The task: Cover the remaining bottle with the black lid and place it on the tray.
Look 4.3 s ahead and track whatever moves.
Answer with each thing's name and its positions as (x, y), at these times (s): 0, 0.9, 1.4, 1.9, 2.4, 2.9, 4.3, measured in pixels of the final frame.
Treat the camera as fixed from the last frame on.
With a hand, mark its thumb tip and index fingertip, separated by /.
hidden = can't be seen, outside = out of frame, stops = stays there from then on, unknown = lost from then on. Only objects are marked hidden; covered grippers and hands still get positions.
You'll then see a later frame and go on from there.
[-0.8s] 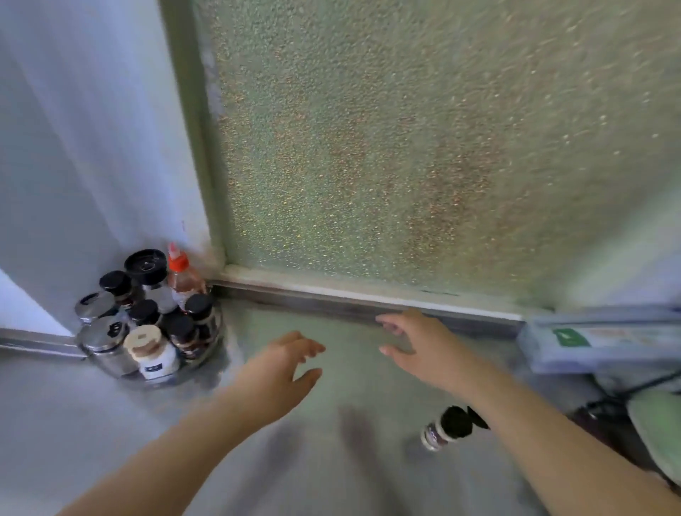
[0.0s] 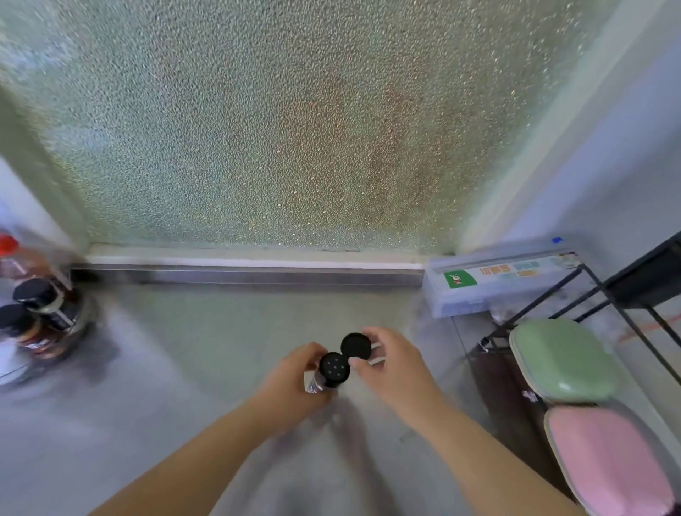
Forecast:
small glass spice bottle with dark label: (327, 375) (53, 324) (28, 341) outside outside outside outside
round black lid: (356, 346) (67, 307) (49, 328) (23, 330) (7, 323) (15, 344) outside
left hand: (331, 391)/(330, 367) (132, 332)/(144, 289) (120, 353)/(119, 298) (116, 356)/(101, 280) (113, 341)/(91, 294) (102, 367)/(87, 318) outside
right hand: (351, 358)/(355, 327) (147, 321)/(109, 263) (104, 345)/(100, 275) (65, 327)/(89, 305) (59, 335)/(79, 261) (68, 357)/(68, 311) outside

